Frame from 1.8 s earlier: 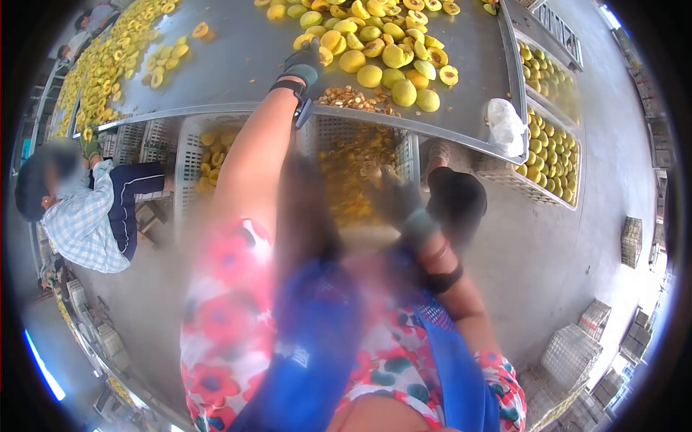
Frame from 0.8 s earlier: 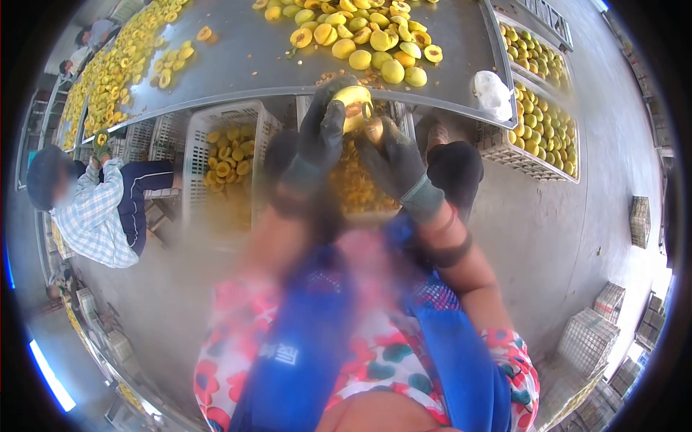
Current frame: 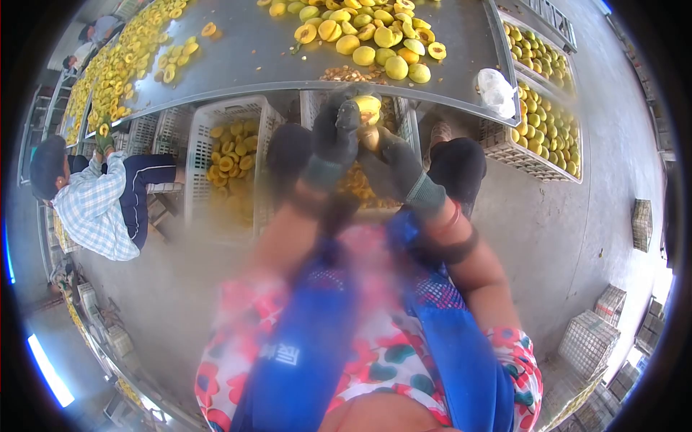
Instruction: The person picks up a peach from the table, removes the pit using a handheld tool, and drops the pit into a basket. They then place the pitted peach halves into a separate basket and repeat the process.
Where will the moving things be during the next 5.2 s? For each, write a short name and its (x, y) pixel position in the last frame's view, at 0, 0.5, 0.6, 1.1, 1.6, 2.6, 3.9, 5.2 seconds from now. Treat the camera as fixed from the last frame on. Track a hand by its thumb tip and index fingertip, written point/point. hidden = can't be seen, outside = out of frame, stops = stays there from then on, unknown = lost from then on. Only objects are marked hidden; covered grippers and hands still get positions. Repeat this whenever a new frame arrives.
wooden-handled pitting tool: (370, 136) (365, 138) (366, 142) (357, 155) (359, 132) (359, 124) (374, 129) (372, 139)
yellow peach half: (365, 110) (363, 112) (364, 117) (361, 129) (237, 105) hidden hidden hidden
yellow peach half: (306, 33) (306, 33) (306, 33) (306, 33) (306, 33) (315, 50) (361, 102) hidden
left hand: (355, 111)/(358, 93) (350, 105)/(365, 97) (350, 111)/(366, 104) (359, 128)/(369, 113) (230, 99)/(225, 95) (319, 49)/(309, 43) (353, 109)/(353, 91) (331, 57)/(328, 37)
right hand: (358, 145)/(351, 133) (359, 156)/(353, 161) (363, 160)/(361, 169) (353, 163)/(349, 169) (353, 144)/(356, 154) (352, 132)/(356, 137) (361, 144)/(361, 134) (363, 145)/(364, 149)

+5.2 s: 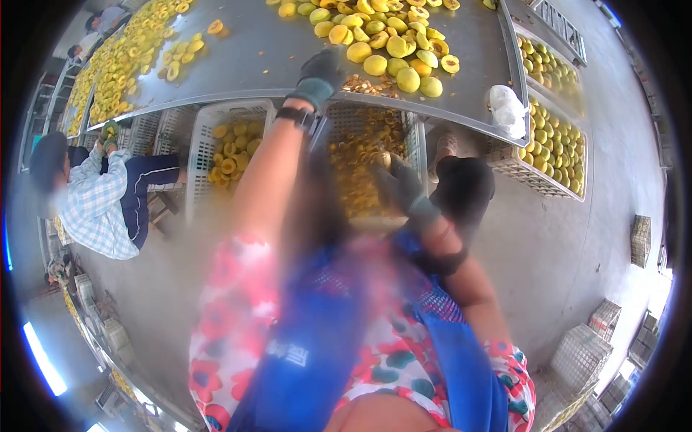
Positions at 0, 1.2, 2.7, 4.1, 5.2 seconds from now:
wooden-handled pitting tool: (382, 160) (400, 160) (418, 160) (391, 172) (380, 168)
yellow peach half: hidden (371, 113) (386, 161) hidden hidden
left hand: (343, 67)/(340, 46) (378, 141)/(370, 75) (391, 165)/(396, 140) (371, 160)/(380, 139) (362, 138)/(376, 132)
right hand: (373, 166)/(373, 169) (385, 176)/(386, 169) (400, 172)/(412, 149) (376, 185)/(388, 169) (364, 183)/(369, 169)

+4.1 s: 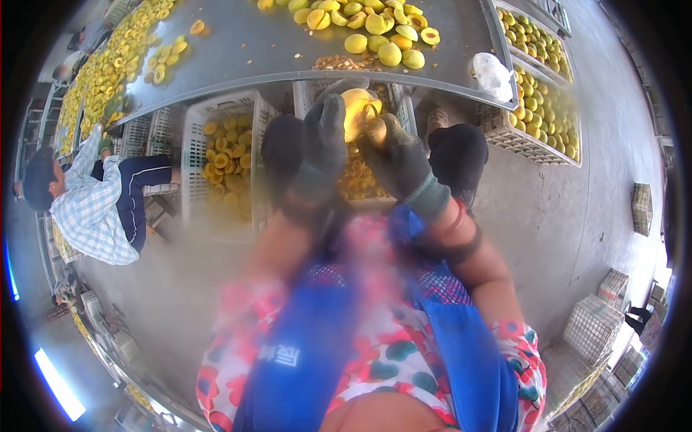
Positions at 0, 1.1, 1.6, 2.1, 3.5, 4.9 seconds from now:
wooden-handled pitting tool: (375, 127) (364, 127) (362, 130) (357, 148) (350, 125) (385, 114)
yellow peach half: (356, 43) (356, 43) (356, 43) (356, 43) (356, 43) (370, 89)
left hand: (351, 110)/(360, 95) (340, 92)/(356, 90) (344, 92)/(355, 92) (326, 94)/(347, 93) (241, 106)/(228, 93) (349, 84)/(363, 64)
right hand: (361, 142)/(372, 126) (349, 142)/(353, 130) (349, 145)/(344, 142) (344, 167)/(344, 166) (341, 138)/(343, 145) (371, 127)/(369, 116)

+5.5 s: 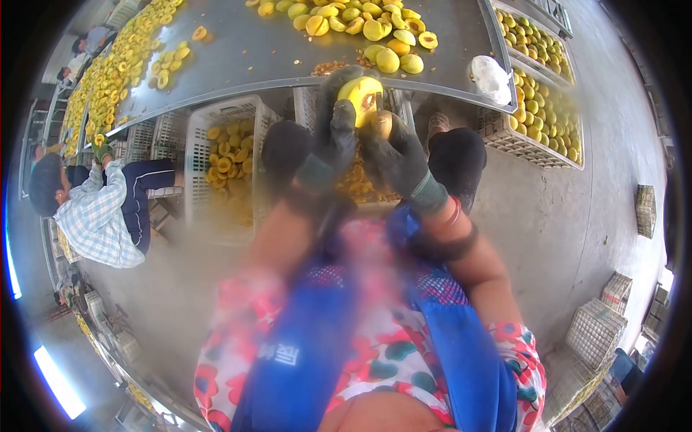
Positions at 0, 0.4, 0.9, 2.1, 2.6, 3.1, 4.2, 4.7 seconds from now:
wooden-handled pitting tool: (382, 123) (377, 124) (378, 121) (363, 149) (359, 151) (360, 162) (378, 139) (400, 133)
yellow peach half: (360, 99) (358, 100) (356, 100) (355, 122) (357, 124) (368, 137) hidden hidden
yellow peach half: (387, 60) (387, 60) (387, 60) (387, 60) (387, 60) (387, 60) (387, 60) (359, 39)
left hand: (345, 105)/(354, 90) (349, 111)/(350, 84) (345, 114)/(346, 86) (324, 93)/(359, 106) (326, 99)/(368, 110) (363, 110)/(381, 126) (382, 59)/(382, 39) (367, 49)/(355, 43)
right hand: (364, 135)/(360, 127) (363, 137)/(358, 131) (363, 133)/(359, 125) (358, 158)/(351, 167) (348, 164)/(348, 165) (357, 172)/(352, 177) (368, 144)/(368, 151) (389, 139)/(389, 144)

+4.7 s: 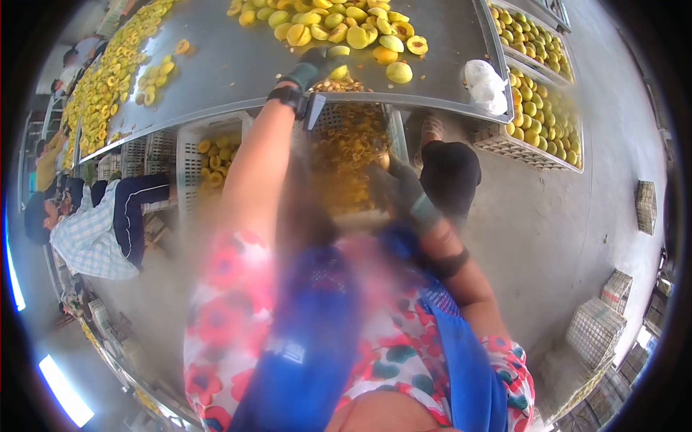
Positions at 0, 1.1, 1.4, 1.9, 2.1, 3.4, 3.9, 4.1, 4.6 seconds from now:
wooden-handled pitting tool: (382, 160) (319, 179) (325, 174) (319, 175) (316, 188) (336, 173) (364, 163) (366, 145) (340, 155)
yellow peach half: (338, 52) (295, 177) (283, 186) (296, 170) (295, 182) hidden hidden hidden hidden
yellow peach half: (337, 72) (337, 72) (337, 72) (337, 72) (337, 72) (337, 72) (342, 58) (325, 62) (306, 127)
left hand: (348, 62)/(336, 54) (300, 157)/(293, 128) (300, 160)/(294, 128) (300, 144)/(311, 136) (301, 149)/(313, 140) (237, 114)/(234, 106) (343, 60)/(334, 55) (321, 67)/(328, 64) (286, 129)/(303, 107)
right hand: (370, 168)/(370, 171) (316, 198)/(326, 182) (315, 195)/(313, 186) (312, 197)/(314, 199) (311, 202)/(314, 209) (333, 187)/(342, 185) (355, 175)/(363, 173) (355, 155)/(356, 155) (329, 169)/(328, 161)

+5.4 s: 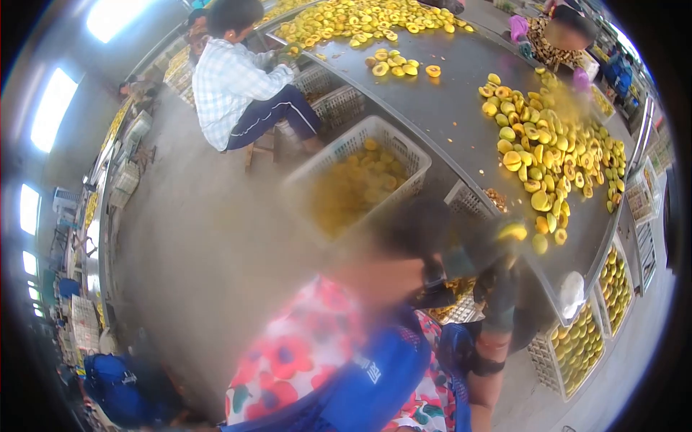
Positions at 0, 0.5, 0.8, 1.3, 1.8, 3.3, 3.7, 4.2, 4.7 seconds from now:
wooden-handled pitting tool: (507, 260) (503, 255) hidden hidden hidden (506, 258) (505, 266) (489, 266) (483, 262)
yellow peach half: (511, 231) (518, 231) (556, 261) (550, 290) (553, 304) (544, 256) (526, 250) (518, 228) hidden
left hand: (512, 247)/(517, 227) (508, 234)/(515, 214) (507, 260)/(513, 237) (486, 273)/(492, 251) (512, 275)/(517, 252) (518, 241)/(523, 221) (505, 240)/(509, 225) (498, 227)/(498, 204) (465, 163)/(463, 140)
right hand: (504, 258)/(493, 263) (492, 259)/(489, 253) (485, 257)/(486, 250) (501, 289)/(505, 279) (506, 284)/(514, 269) (494, 260)/(499, 251) (493, 272)/(488, 272) (484, 273)/(477, 275) (475, 265)/(471, 273)

